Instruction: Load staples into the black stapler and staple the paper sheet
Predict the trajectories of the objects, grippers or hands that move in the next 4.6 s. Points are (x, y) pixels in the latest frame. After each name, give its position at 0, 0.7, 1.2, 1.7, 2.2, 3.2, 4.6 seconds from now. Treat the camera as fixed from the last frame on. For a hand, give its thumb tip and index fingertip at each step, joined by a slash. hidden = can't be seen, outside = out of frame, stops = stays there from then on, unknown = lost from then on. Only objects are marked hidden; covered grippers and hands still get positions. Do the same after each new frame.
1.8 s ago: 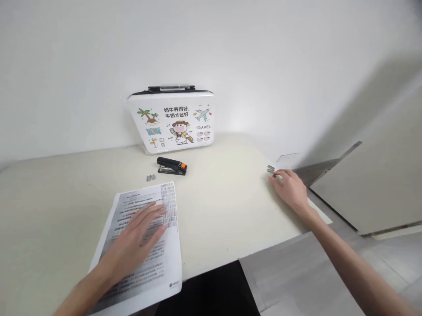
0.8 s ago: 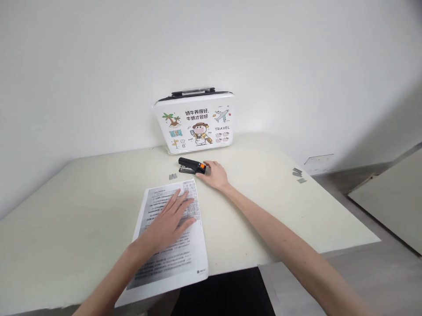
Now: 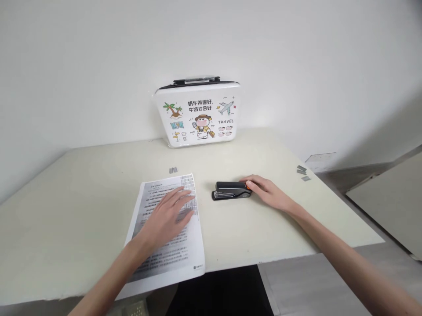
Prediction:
strip of silver staples: (175, 169) (175, 169) (175, 169) (183, 177) (192, 185) (201, 192) (203, 193)
left hand: (191, 211)/(194, 198) (214, 194)/(212, 194) (178, 172)/(177, 169) (190, 163)/(187, 163) (192, 180)/(198, 183) (204, 194)/(203, 192) (203, 197)/(202, 195)
right hand: (248, 183)/(239, 184) (242, 195)/(238, 184) stops

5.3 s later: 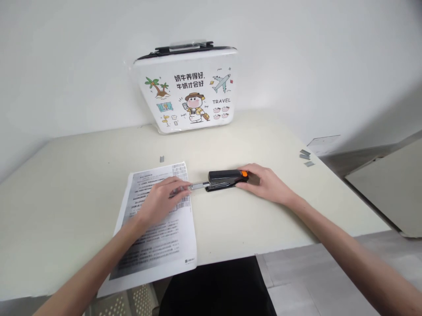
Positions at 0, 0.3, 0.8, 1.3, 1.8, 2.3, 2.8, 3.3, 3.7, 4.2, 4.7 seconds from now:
black stapler with orange button: (228, 180) (228, 187) (227, 187) (227, 187) (227, 189) (229, 189) (218, 193) (210, 198) stops
printed paper sheet: (154, 222) (154, 222) (154, 222) (155, 220) (161, 220) (176, 215) (178, 220) (180, 223) (181, 222) stops
strip of silver staples: (196, 186) (204, 197) hidden hidden hidden hidden hidden hidden hidden hidden hidden
left hand: (190, 190)/(193, 188) (200, 199)/(201, 200) (214, 190)/(207, 191) (173, 277)/(182, 230) (179, 258)/(199, 236) (211, 273)/(219, 235) (217, 212)/(210, 179) (219, 212)/(209, 181) stops
right hand: (238, 184)/(234, 173) (238, 190)/(234, 180) (239, 190)/(235, 180) (238, 191)/(235, 180) (237, 195)/(235, 184) (239, 195)/(236, 184) (207, 175)/(205, 174) (196, 183)/(196, 184) (196, 184)/(197, 182) (196, 184)/(197, 179) (199, 186)/(197, 178)

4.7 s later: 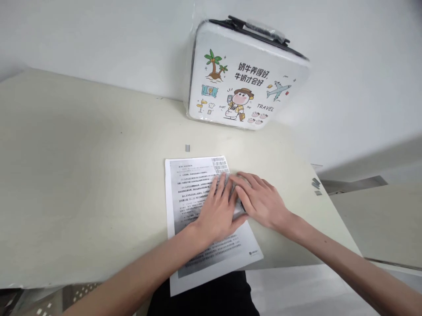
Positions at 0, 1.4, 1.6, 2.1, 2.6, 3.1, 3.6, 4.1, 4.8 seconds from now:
black stapler with orange button: (243, 204) (280, 211) (291, 211) (313, 230) (235, 198) (224, 200) (226, 203) (233, 218) (233, 194)
printed paper sheet: (208, 219) (217, 221) (242, 209) (290, 183) (287, 186) stops
strip of silver staples: hidden hidden hidden hidden hidden hidden (195, 200) (193, 198) (178, 201)
left hand: (250, 218)/(240, 186) (204, 258)/(215, 220) (238, 240)/(245, 204) (294, 194)/(283, 175) (206, 180)/(204, 176) (185, 205)/(186, 196) (176, 201)/(176, 191) (194, 183)/(210, 186) (208, 205)/(211, 181)
right hand: (238, 189)/(229, 178) (289, 219)/(293, 211) (302, 220)/(309, 212) (328, 241)/(332, 234) (245, 205)/(246, 196) (255, 198)/(239, 193) (239, 212)/(237, 203) (253, 229)/(242, 235) (245, 205)/(246, 195)

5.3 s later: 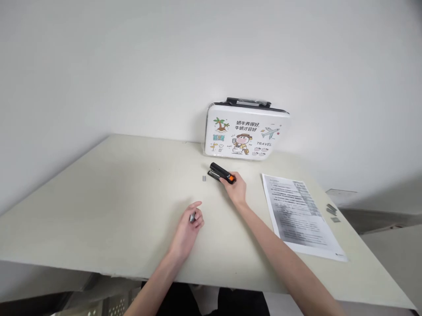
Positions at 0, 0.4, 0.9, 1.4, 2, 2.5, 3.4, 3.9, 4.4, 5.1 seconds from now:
black stapler with orange button: (222, 173) (216, 167) (216, 167) (216, 167) (216, 167) (216, 167) (216, 167) (216, 169) (247, 185) (263, 217)
printed paper sheet: (299, 214) (299, 214) (299, 214) (299, 214) (299, 214) (300, 206) (236, 241) (206, 231) stops
strip of silver staples: (193, 217) (199, 216) (276, 219) (350, 219) (347, 225) stops
left hand: (198, 208)/(200, 205) (198, 201)/(208, 201) (262, 206)/(265, 208) (224, 199)/(220, 194) (202, 205)/(198, 204) (203, 210)/(200, 209) (205, 218)/(203, 211) (204, 228)/(201, 211) (184, 227)/(182, 205) (233, 227)/(236, 218)
right hand: (222, 177)/(226, 175) (220, 205)/(219, 193) (275, 223)/(274, 214) (346, 220)/(348, 219) (344, 231)/(342, 225) (318, 232)/(316, 213) (256, 277)/(249, 244) (222, 179)/(226, 167) (253, 190)/(253, 186) (287, 214)/(272, 212)

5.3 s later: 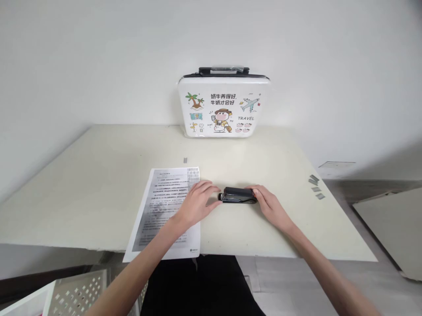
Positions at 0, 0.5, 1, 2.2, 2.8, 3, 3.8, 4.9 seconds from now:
black stapler with orange button: (238, 195) (239, 195) (238, 196) (240, 195) (240, 195) (240, 196) (237, 201) (236, 207)
printed paper sheet: (168, 212) (168, 212) (168, 212) (168, 212) (168, 212) (168, 212) (168, 212) (180, 220)
short strip of silver staples: (185, 160) (185, 160) hidden (212, 194) (213, 197) (213, 199) hidden hidden
left hand: (221, 201)/(222, 194) (215, 199)/(213, 197) (188, 159)/(183, 159) (217, 196)/(217, 195) (214, 198)/(214, 196) (209, 202)/(210, 201) (207, 208)/(206, 201) (211, 233)/(213, 207)
right hand: (255, 191)/(244, 190) (245, 200)/(244, 192) (245, 200)/(244, 191) (246, 200)/(245, 192) (246, 201)/(245, 191) (247, 200)/(246, 193) (245, 206)/(244, 197) (242, 198)/(236, 190)

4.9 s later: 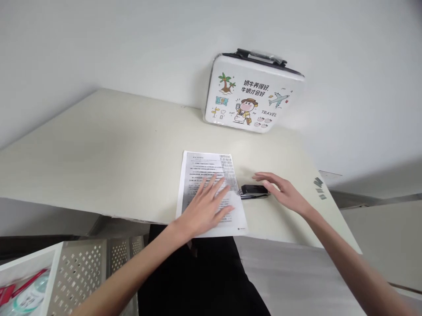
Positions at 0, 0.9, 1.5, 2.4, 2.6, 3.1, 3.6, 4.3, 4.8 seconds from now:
black stapler with orange button: (254, 191) (242, 194) (241, 196) (239, 195) (236, 196) (239, 196) (242, 195) (253, 192) (254, 193)
left hand: (233, 211)/(235, 187) (243, 204)/(239, 179) (243, 204)/(239, 180) (242, 203)/(238, 181) stops
right hand: (263, 183)/(255, 177) (235, 178)/(228, 173) (233, 180)/(229, 174) (232, 180)/(227, 174) (230, 182)/(225, 172) (231, 180)/(225, 171) (233, 178)/(228, 171) (231, 181)/(222, 170) (230, 182)/(224, 172)

